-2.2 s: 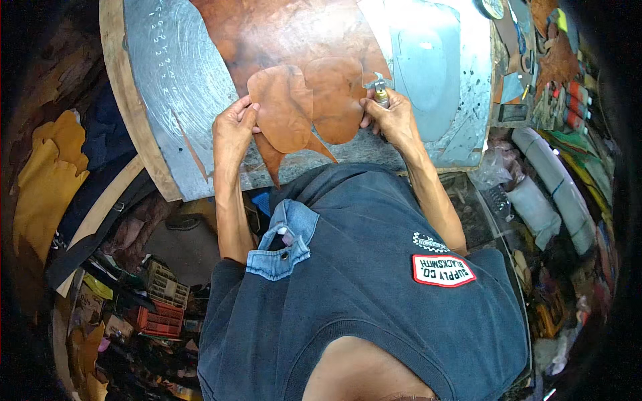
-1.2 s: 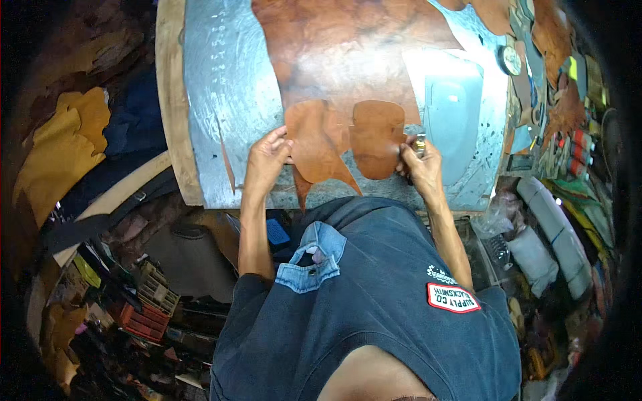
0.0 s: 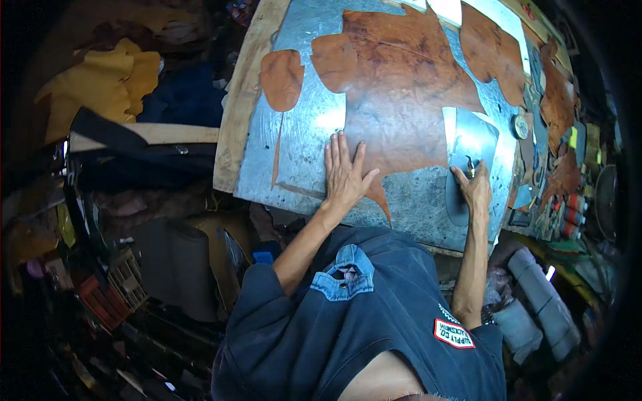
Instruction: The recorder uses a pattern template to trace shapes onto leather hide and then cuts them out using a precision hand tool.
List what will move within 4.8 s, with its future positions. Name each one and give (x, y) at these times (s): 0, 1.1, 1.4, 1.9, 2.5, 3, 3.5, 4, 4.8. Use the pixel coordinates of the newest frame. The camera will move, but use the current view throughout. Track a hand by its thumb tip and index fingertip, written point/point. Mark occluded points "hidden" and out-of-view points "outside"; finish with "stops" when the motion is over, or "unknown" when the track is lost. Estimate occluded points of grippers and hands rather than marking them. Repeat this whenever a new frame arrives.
rounded brown leather cutout: (282, 79) (282, 79) (282, 79) (282, 79) (283, 79) (285, 81) (288, 73) (322, 61) (385, 11)
rounded brown leather cutout: (334, 62) (334, 62) (334, 62) (334, 62) (334, 62) (334, 62) (334, 62) (334, 62) (422, 23)
metal-handled cutting knife: (471, 170) (450, 201) (442, 231) (472, 208) (458, 210) (460, 214) (460, 215) (459, 215) (452, 207)
small rounded gray template: (458, 195) (445, 191) (446, 199) (448, 181) (435, 188) (439, 193) (437, 195) (435, 194) (428, 186)
left hand: (375, 170)/(360, 142) (393, 137)/(376, 106) unknown
right hand: (456, 168)/(483, 160) (441, 197)/(461, 175) (438, 229)/(450, 211) (461, 201)/(466, 192) (447, 203)/(449, 196) (450, 207)/(453, 202) (449, 209)/(451, 204) (447, 210)/(449, 205) (443, 201)/(444, 195)

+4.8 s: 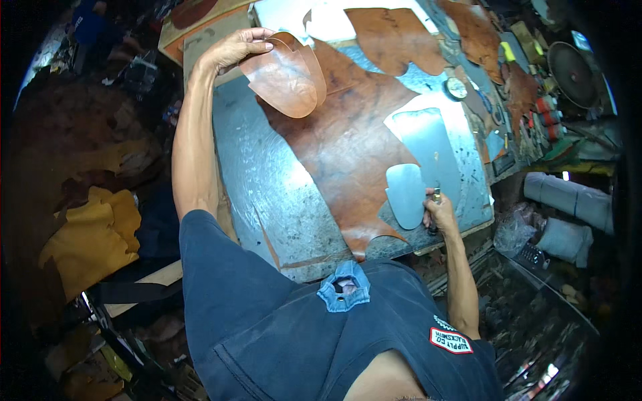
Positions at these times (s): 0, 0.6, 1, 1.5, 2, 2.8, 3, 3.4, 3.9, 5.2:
rounded brown leather cutout: (283, 78) (354, 26) (411, 62) (452, 125) (502, 79) (508, 76) (506, 78) (405, 192) (462, 134) (477, 100)
rounded brown leather cutout: (315, 72) (401, 30) (456, 74) (478, 138) (535, 112) (542, 109) (540, 113) (426, 197) (476, 132) hidden
metal-handled cutting knife: (436, 198) (431, 196) (443, 185) (483, 158) (551, 142) (561, 141) (559, 143) (435, 214) (488, 147) (409, 203)
left hand: (272, 48)/(279, 42) outside (431, 46)/(439, 38) (445, 100)/(449, 86) (489, 59)/(497, 45) (492, 47)/(503, 34) (490, 52)/(501, 40) (396, 186)/(400, 166) (379, 189)/(374, 170) (368, 259)/(359, 234)
right hand: (425, 199)/(424, 193) (421, 198)/(419, 192) (433, 184)/(441, 173) (470, 146)/(469, 147) (538, 128)/(540, 113) (548, 127)/(550, 110) (545, 130)/(547, 113) (426, 205)/(430, 194) (480, 146)/(480, 136) (397, 210)/(412, 171)

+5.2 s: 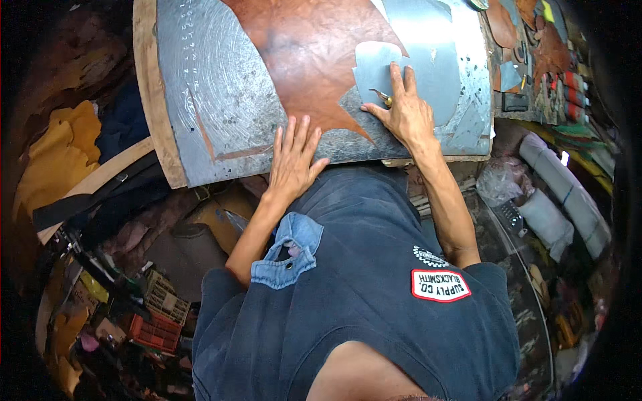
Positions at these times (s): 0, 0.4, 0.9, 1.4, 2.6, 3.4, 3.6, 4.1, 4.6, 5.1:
metal-handled cutting knife: (386, 100) (440, 96) (435, 160) (451, 138) (457, 138) (429, 121) (439, 114) (461, 101) (457, 98) (456, 99)
small rounded gray template: (379, 72) (391, 96) (414, 126) (434, 104) (434, 100) (398, 87) (413, 73) (438, 59) (433, 55) (431, 56)
large brown leather hide: (311, 45) (311, 45) (306, 13) (278, 31) (237, 85) (242, 71) (250, 65) (258, 59) (258, 53) (250, 47)
left hand: (325, 159)/(317, 127) (310, 170)/(305, 143) (271, 101)/(271, 90) (231, 129)/(232, 125) (190, 173)/(187, 160) (197, 162)/(194, 150) (203, 154)/(200, 141) (208, 136)/(208, 123) (208, 133)/(207, 120) (209, 141)/(204, 132)
right hand: (370, 106)/(397, 62) (417, 94)/(433, 79) (438, 140)/(444, 147) (454, 119)/(458, 121) (461, 114)/(465, 116) (432, 96)/(434, 101) (444, 86)/(443, 91) (463, 75)/(464, 78) (459, 75)/(460, 77) (457, 75)/(460, 79)

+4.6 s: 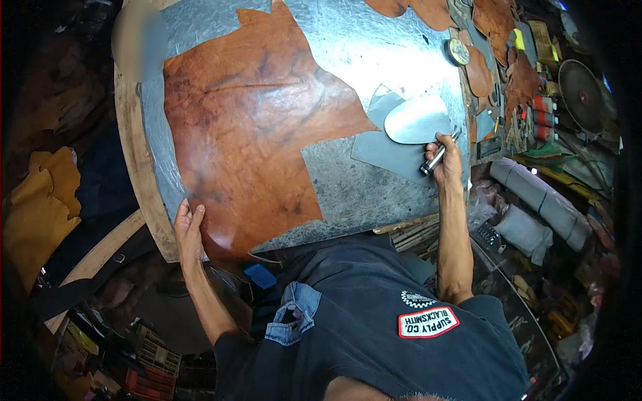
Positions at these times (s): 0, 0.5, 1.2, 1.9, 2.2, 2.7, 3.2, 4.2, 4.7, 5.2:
metal-handled cutting knife: (437, 157) (437, 159) (441, 150) (444, 150) (433, 150) (371, 90) (368, 38) hidden hidden hidden
small rounded gray template: (417, 120) (416, 122) (422, 114) (428, 112) (422, 109) (429, 106) stops
large brown leather hide: (251, 125) (242, 118) (263, 160) (243, 170) (251, 146) (255, 167) (253, 149) outside hidden outside
left hand: (202, 208)/(198, 192) (203, 215)/(196, 204) (271, 222)/(256, 197) (214, 258)/(208, 256) (216, 253)/(200, 250) (217, 248)/(220, 235) (226, 247)/(218, 225) (222, 125)/(217, 98) (213, 53)/(214, 31) (212, 38)/(216, 19)
right hand: (440, 136)/(441, 137) (438, 136)/(441, 139) (443, 126)/(442, 128) (447, 125)/(446, 127) (441, 126)/(438, 127) (348, 93)/(369, 69) (349, 44)/(361, 38) unknown

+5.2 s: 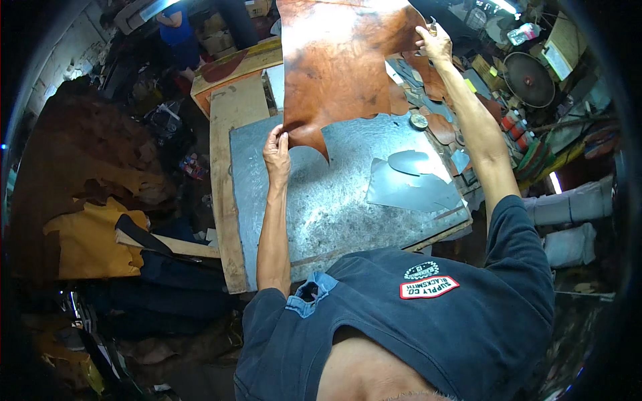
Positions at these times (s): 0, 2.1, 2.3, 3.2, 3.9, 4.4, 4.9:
metal-handled cutting knife: (431, 30) (453, 159) (472, 156) hidden (339, 223) (346, 230) (346, 231)
large brown leather hide: (336, 60) (295, 182) (320, 200) (328, 192) stops
yellow labeled cardboard template: hidden hidden hidden (325, 241) (317, 230) stops
left hand: (285, 133)/(285, 125) (287, 267)/(274, 265) (309, 254)/(297, 248) (326, 246)/(321, 235) (313, 244)/(291, 229) (317, 247)/(308, 239) (321, 246)/(308, 237)
right hand: (417, 28)/(421, 29) (440, 161)/(454, 168) (468, 159)/(478, 159) (343, 247)/(328, 229) (338, 234)/(333, 223) (345, 236)/(334, 223) (343, 236)/(334, 225)

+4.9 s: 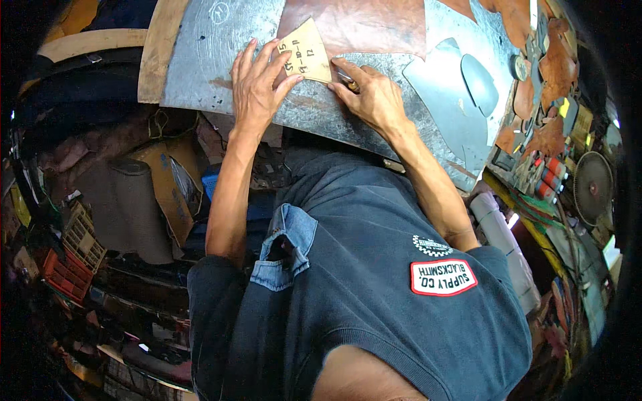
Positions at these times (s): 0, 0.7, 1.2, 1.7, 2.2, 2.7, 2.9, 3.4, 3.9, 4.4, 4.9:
metal-handled cutting knife: (347, 81) (360, 90) (356, 89) (350, 78) (351, 82) (350, 81) (347, 78) (345, 85) (399, 105) (295, 54) (297, 51)
yellow labeled cardboard template: (305, 53) (305, 51) (309, 50) (308, 51) (307, 50) (308, 51) (306, 50) (305, 53) (312, 50) (314, 37) hidden
left hand: (298, 77)/(289, 53) (291, 73)/(284, 53) (296, 76)/(285, 53) (300, 78)/(287, 54) (297, 75)/(285, 53) (295, 74)/(286, 53) (295, 75)/(284, 52) (294, 80)/(287, 62) (302, 72)/(302, 59) outside/(325, 18) (278, 43)/(332, 63)
right hand: (339, 84)/(338, 61) (351, 92)/(347, 73) (348, 92)/(345, 73) (344, 84)/(344, 64) (343, 82)/(341, 67) (343, 82)/(341, 67) (342, 83)/(339, 67) (342, 85)/(338, 70) (398, 114)/(399, 92) (302, 64)/(298, 46) (300, 65)/(294, 44)

